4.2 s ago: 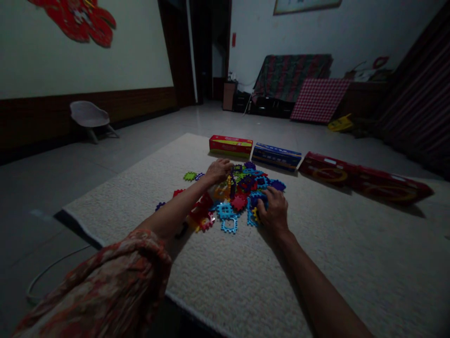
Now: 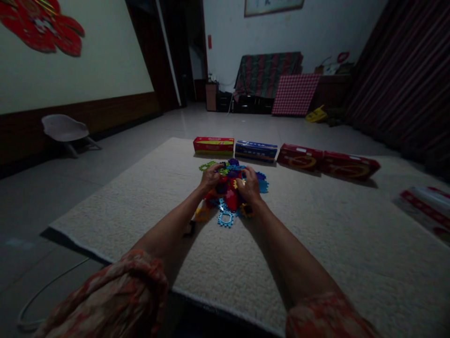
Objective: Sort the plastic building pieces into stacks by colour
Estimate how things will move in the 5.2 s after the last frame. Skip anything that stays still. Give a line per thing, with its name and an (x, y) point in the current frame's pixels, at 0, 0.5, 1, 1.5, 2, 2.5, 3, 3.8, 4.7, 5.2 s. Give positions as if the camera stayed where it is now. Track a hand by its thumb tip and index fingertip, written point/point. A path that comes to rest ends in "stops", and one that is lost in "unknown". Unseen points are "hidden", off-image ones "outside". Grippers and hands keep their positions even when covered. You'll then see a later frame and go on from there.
yellow piece with round hole: (163, 240) (163, 240) (163, 240) (163, 240) (163, 240) (163, 240) (163, 240) (163, 240) (202, 247) (217, 232)
solid yellow square piece: (238, 184) (247, 182) stops
purple square frame piece: (188, 228) (188, 227) (192, 217) (196, 217) (193, 214) (193, 198) (202, 190) hidden hidden hidden
left hand: (221, 173)/(224, 166) (188, 222)/(189, 204) (194, 228)/(197, 206) (198, 227)/(204, 207) (195, 222)/(198, 209) (195, 203)/(194, 191) (208, 194)/(209, 189) (214, 185)/(222, 177) (212, 213)/(220, 206) (218, 208)/(221, 204)
right hand: (238, 178)/(238, 170) (207, 211)/(204, 202) (204, 206)/(205, 200) (202, 202)/(204, 197) (202, 200)/(202, 198) (209, 193)/(207, 191) (212, 186)/(210, 185) (233, 197)/(229, 195) (215, 231)/(216, 216) (222, 230)/(217, 215)

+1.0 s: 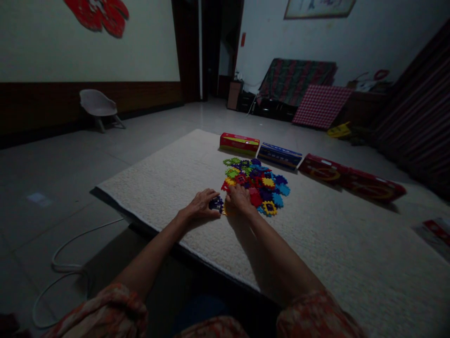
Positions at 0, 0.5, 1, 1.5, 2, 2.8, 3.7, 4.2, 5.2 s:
yellow piece with round hole: (243, 206) (243, 206) (243, 206) (243, 206) (243, 206) (243, 206) (253, 223) (259, 215) (278, 180)
purple square frame piece: (217, 204) (222, 204) (220, 201) (219, 188) (230, 181) hidden hidden hidden hidden
left hand: (217, 214)/(221, 195) (222, 214)/(230, 197) (220, 208)/(224, 198) (220, 193)/(219, 182) (235, 186)/(234, 182) (240, 180)/(248, 174) (235, 204)/(244, 199) (243, 200)/(245, 198) (235, 155)/(233, 154)
right hand: (228, 197)/(228, 191) (226, 193)/(227, 189) (226, 191)/(226, 189) (234, 186)/(232, 184) (238, 180)/(235, 179) (258, 193)/(254, 191) (238, 220)/(240, 208) (244, 220)/(241, 206) (284, 184)/(285, 179)

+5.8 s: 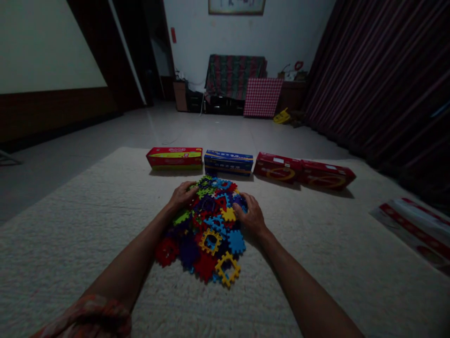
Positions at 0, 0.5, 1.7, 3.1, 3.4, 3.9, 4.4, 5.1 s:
pile of colourful plastic building pieces: (208, 223) (213, 228) (213, 228) (226, 234) (222, 235) stops
yellow square frame piece: (227, 269) (227, 269) (227, 269) (244, 267) (250, 275) (256, 277) stops
yellow piece with round hole: (210, 241) (210, 241) (210, 241) (234, 268) (234, 272) stops
solid yellow square piece: (229, 214) (229, 214) (229, 214) (229, 214) (229, 214) (254, 217) (257, 211) (246, 211)
left hand: (197, 187)/(198, 184) (209, 173)/(212, 173) (185, 202)/(187, 198) (203, 218)/(207, 211) (194, 212)/(198, 202) (196, 209)/(201, 208) (196, 203)/(197, 200) (224, 204)/(226, 201)
right hand: (236, 204)/(238, 194) (256, 194)/(255, 191) (254, 202)/(255, 195) (244, 277)/(247, 237) (250, 265)/(252, 238) (250, 221)/(250, 214) (262, 210)/(256, 207) (251, 208)/(250, 200)

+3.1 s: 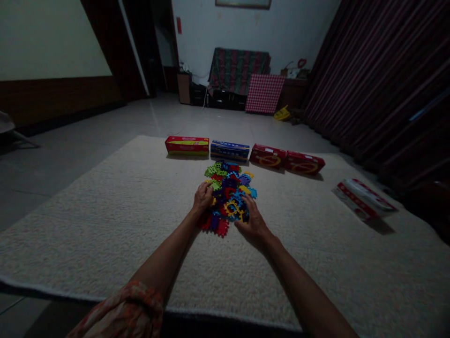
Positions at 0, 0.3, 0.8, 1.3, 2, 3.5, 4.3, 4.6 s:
yellow square frame piece: (238, 214) (242, 217) (245, 221) stops
solid yellow square piece: (244, 190) (244, 190) (247, 189) (249, 183) (241, 181) (270, 189) stops
left hand: (211, 188)/(213, 183) (204, 184)/(206, 178) (205, 184)/(208, 184) (205, 177)/(206, 176) (226, 176)/(228, 176) (209, 184)/(213, 182) (214, 191)/(214, 191) (213, 189)/(215, 188)
right hand: (237, 221)/(241, 197) (242, 212)/(244, 197) (244, 192)/(245, 188) (252, 183)/(249, 182) (245, 179)/(245, 176) (222, 189)/(217, 188) stops

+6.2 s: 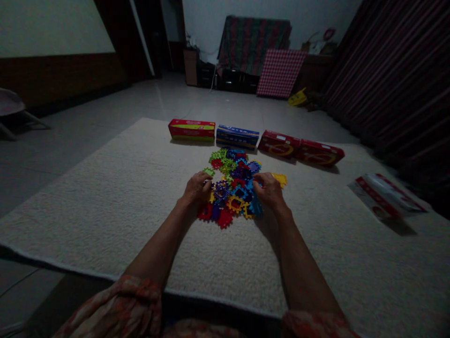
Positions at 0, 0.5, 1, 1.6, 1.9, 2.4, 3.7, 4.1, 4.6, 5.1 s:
yellow square frame piece: (248, 211) (248, 211) (248, 211) (248, 211) (248, 211) (253, 211) (263, 187) (271, 182) hidden hidden
yellow piece with round hole: (236, 204) (237, 205) (240, 199) (279, 185) (286, 188) stops
yellow window piece: (262, 171) (270, 179) (270, 179) (270, 179) (270, 179) (270, 179) (270, 179) hidden hidden hidden
left hand: (209, 181)/(213, 181) (228, 199)/(231, 196) (235, 206)/(235, 192) (234, 200)/(236, 192) (241, 205)/(245, 195) (250, 219)/(255, 200) (250, 201)/(254, 184) (248, 200)/(253, 190) (249, 201)/(252, 192) (215, 182)/(220, 176)
right hand: (255, 181)/(252, 178) (237, 210)/(233, 197) (240, 204)/(237, 192) (274, 186)/(277, 178) (254, 205)/(253, 196) (257, 211)/(254, 197) (263, 195)/(264, 185) (270, 190)/(266, 178) (280, 184)/(280, 175) (241, 192)/(236, 184)

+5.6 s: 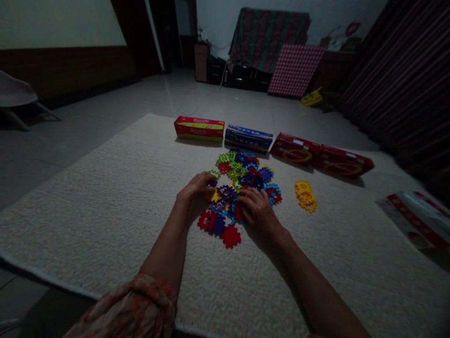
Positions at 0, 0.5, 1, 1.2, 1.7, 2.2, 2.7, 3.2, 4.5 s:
solid yellow square piece: (215, 196) (210, 194) (213, 189) (214, 188) (223, 175) (285, 182) (293, 188) stops
left hand: (211, 188)/(217, 180) (210, 181)/(213, 172) (213, 174)/(214, 167) (215, 171)/(216, 166) (220, 165)/(221, 164) (222, 172)/(229, 172) (239, 184)/(245, 179) (231, 177)/(237, 176) (225, 181)/(235, 175)
right hand: (242, 206)/(236, 202) (214, 202)/(211, 195) (216, 191)/(216, 187) (215, 192)/(214, 184) (221, 174)/(220, 172) (287, 176)/(287, 175) (264, 180)/(260, 177) (245, 187)/(245, 191) (239, 186)/(237, 186)

